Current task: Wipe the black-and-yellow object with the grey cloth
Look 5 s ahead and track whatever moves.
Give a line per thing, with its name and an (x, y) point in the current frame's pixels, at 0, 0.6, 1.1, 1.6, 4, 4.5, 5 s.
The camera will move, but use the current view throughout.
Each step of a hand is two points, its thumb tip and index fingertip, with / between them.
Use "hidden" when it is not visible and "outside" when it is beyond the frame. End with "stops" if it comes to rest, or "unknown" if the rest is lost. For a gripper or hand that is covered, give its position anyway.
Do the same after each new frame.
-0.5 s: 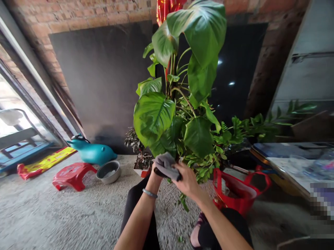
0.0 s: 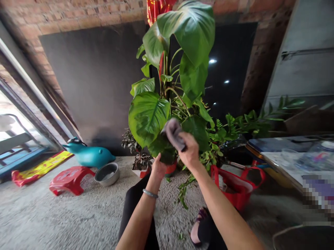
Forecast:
grey cloth with black trim and yellow underside: (174, 134) (225, 126) (231, 135) (210, 177) (174, 172) (158, 169) (189, 207)
left hand: (160, 154)/(162, 153) (188, 147)/(185, 146) (185, 143)/(184, 145) (182, 145)/(181, 146) (151, 148)/(155, 152) (154, 153)/(157, 159) (156, 156)/(157, 154)
right hand: (179, 146)/(176, 141) (217, 139)/(220, 134) (230, 143)/(232, 134) (217, 181)/(214, 172) (185, 165)/(176, 160) (167, 179)/(158, 171) (192, 190)/(192, 190)

